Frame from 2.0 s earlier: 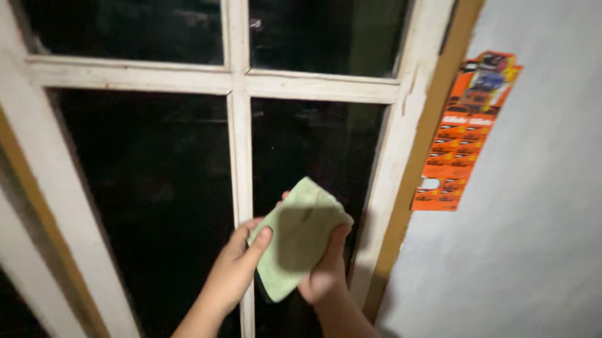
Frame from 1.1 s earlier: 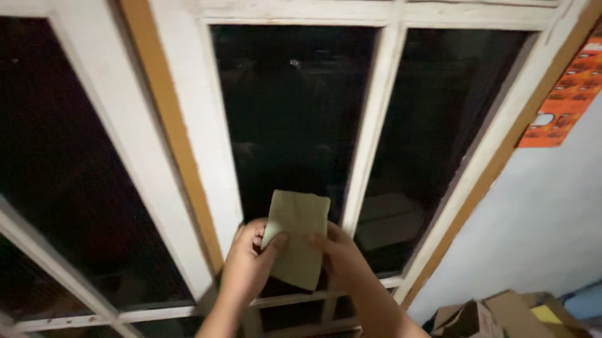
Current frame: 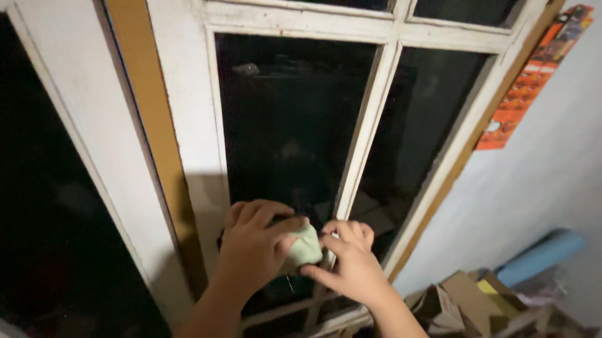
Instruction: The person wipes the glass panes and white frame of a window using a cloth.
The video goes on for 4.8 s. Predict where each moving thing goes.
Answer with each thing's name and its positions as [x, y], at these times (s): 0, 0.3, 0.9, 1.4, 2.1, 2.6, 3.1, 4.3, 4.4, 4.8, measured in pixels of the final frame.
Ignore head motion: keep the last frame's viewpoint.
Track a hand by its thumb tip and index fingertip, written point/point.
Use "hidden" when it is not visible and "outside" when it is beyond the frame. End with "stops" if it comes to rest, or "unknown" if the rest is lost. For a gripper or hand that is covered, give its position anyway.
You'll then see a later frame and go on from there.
light green cloth: [299, 244] [319, 255] [298, 260] [282, 173] [284, 164] [253, 202] [245, 127] [253, 230] [253, 224] [245, 145]
left hand: [288, 239]/[300, 223] [318, 219]/[319, 207] [305, 218]/[320, 210] [243, 160]/[261, 142] [196, 160]/[204, 134] [189, 152]/[189, 129] [189, 157]/[188, 136] [187, 156]/[191, 136] [185, 157]/[193, 134] [186, 159]/[188, 133]
right hand: [305, 272]/[320, 251] [329, 273]/[318, 250] [312, 246]/[318, 234] [265, 180]/[292, 158] [275, 148]/[307, 125] [228, 204]/[243, 175] [215, 118]/[225, 81] [230, 229]/[244, 204] [232, 220]/[246, 196] [215, 135]/[236, 101]

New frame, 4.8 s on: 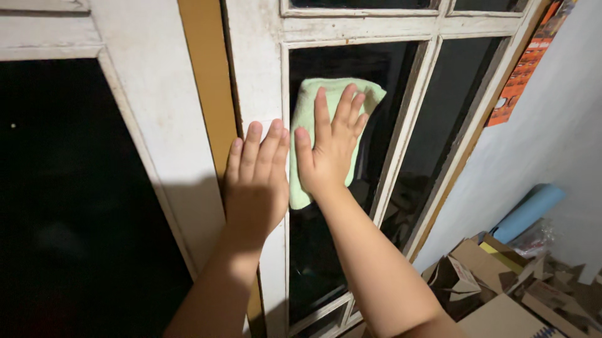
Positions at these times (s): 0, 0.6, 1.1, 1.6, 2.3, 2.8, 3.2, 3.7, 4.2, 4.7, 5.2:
light green cloth: [329, 136] [332, 235] [346, 123] [342, 227] [354, 135] [340, 233] [338, 148] [403, 118] [373, 200] [356, 262] [406, 115]
left hand: [280, 154]/[284, 127] [309, 156]/[294, 113] [296, 156]/[294, 118] [294, 153]/[300, 109] [306, 164]/[307, 128] [300, 168]/[299, 131] [301, 171]/[275, 127] [287, 177]/[284, 132] [289, 174]/[284, 140] [286, 176]/[287, 140] [288, 174]/[279, 139]
right hand: [297, 129]/[319, 92] [308, 244]/[326, 218] [308, 132]/[325, 90] [316, 245]/[314, 220] [318, 138]/[337, 102] [311, 243]/[313, 220] [301, 158]/[310, 122] [365, 130]/[386, 89] [348, 206]/[360, 180] [333, 266]/[348, 243] [368, 114]/[398, 70]

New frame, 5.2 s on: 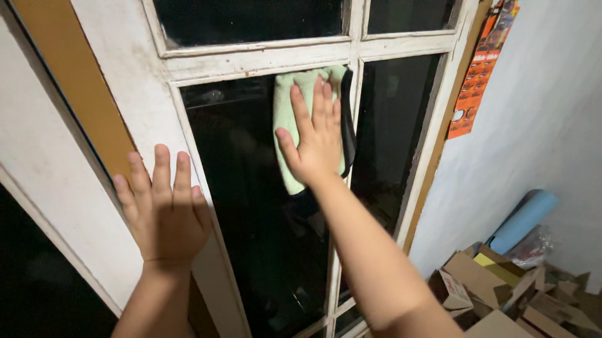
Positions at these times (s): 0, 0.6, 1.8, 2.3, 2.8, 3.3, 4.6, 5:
light green cloth: [311, 127] [314, 260] [312, 175] [290, 156] [249, 170] [259, 196] [315, 191] [323, 261]
left hand: [196, 188]/[184, 156] [199, 191]/[188, 159] [195, 194]/[187, 158] [195, 197]/[187, 161] [198, 197]/[187, 162] [209, 215]/[199, 185] [246, 267]/[245, 250] [252, 270]/[245, 247]
right hand: [277, 128]/[295, 87] [290, 265]/[302, 241] [285, 177]/[298, 145] [259, 164]/[267, 124] [218, 175]/[229, 138] [231, 206]/[236, 174] [291, 187]/[318, 166] [311, 261]/[331, 245]

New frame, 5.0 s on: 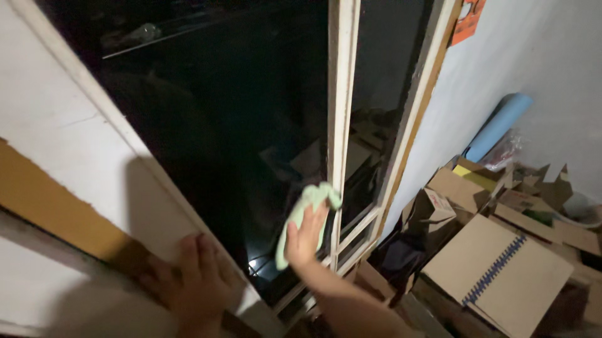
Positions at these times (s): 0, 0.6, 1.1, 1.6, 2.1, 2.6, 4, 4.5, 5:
light green cloth: [305, 221] [302, 259] [273, 167] [296, 256] [271, 201] [300, 224] [300, 250] [283, 272] [271, 255]
left hand: [220, 257]/[202, 235] [225, 257]/[216, 232] [223, 249]/[218, 231] [220, 246]/[208, 221] [218, 256]/[207, 228] [200, 252]/[187, 233] [236, 268]/[225, 243] stops
right hand: [291, 223]/[311, 201] [317, 237]/[299, 233] [264, 163]/[293, 138] [296, 250]/[311, 241] [252, 209]/[278, 183] [291, 227]/[312, 205] [301, 246]/[316, 237] [271, 273]/[286, 268] [251, 264]/[277, 245]

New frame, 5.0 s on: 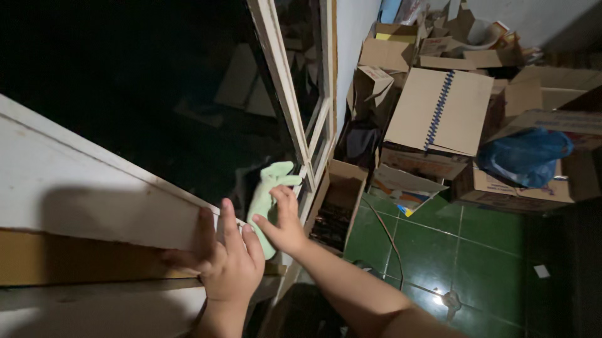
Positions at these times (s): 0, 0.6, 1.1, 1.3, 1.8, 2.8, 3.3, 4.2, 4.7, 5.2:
light green cloth: [270, 202] [287, 186] [234, 142] [265, 143] [284, 171] [277, 248] [248, 222] [283, 185] [287, 176] outside
left hand: [248, 227]/[225, 205] [249, 232]/[230, 213] [249, 229]/[227, 212] [250, 232]/[228, 214] [248, 233]/[229, 213] [246, 227]/[229, 202] [252, 233]/[222, 205] [260, 233]/[240, 206] [270, 233]/[248, 214] [99, 237]/[51, 219]
right hand: [256, 219]/[272, 190] [283, 175]/[296, 165] [215, 162]/[232, 127] [248, 147]/[262, 117] [285, 161]/[295, 159] [273, 240]/[274, 227] [248, 230]/[249, 208] [282, 171]/[294, 161] [293, 151]/[283, 154] outside

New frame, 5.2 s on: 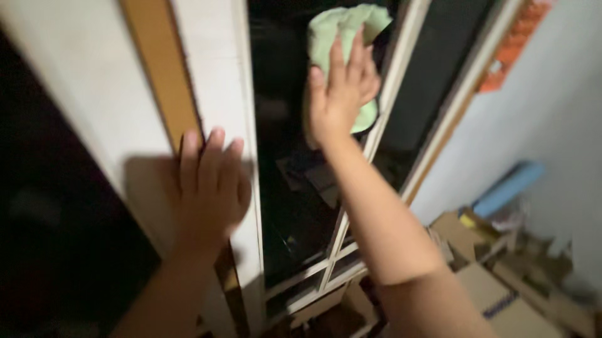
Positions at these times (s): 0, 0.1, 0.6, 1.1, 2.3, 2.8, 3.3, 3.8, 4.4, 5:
light green cloth: [344, 66] [334, 70] [284, 228] [282, 201] [270, 102] [339, 41] [327, 160] [308, 215] [274, 111] [279, 242]
left hand: [236, 166]/[236, 145] [225, 163]/[227, 135] [211, 176]/[213, 146] [218, 184]/[218, 157] [226, 189]/[222, 172] [222, 185]/[213, 162] [237, 207]/[229, 183] [237, 220]/[233, 198] [230, 228]/[229, 206] [239, 296]/[232, 270]
right hand: [316, 73]/[338, 42] [300, 81]/[315, 45] [273, 245]/[260, 235] [270, 222]/[259, 205] [239, 113]/[245, 70] [301, 52]/outside [303, 170]/[318, 144] [294, 236]/[295, 215] [249, 143]/[247, 103] [273, 261]/[269, 248]

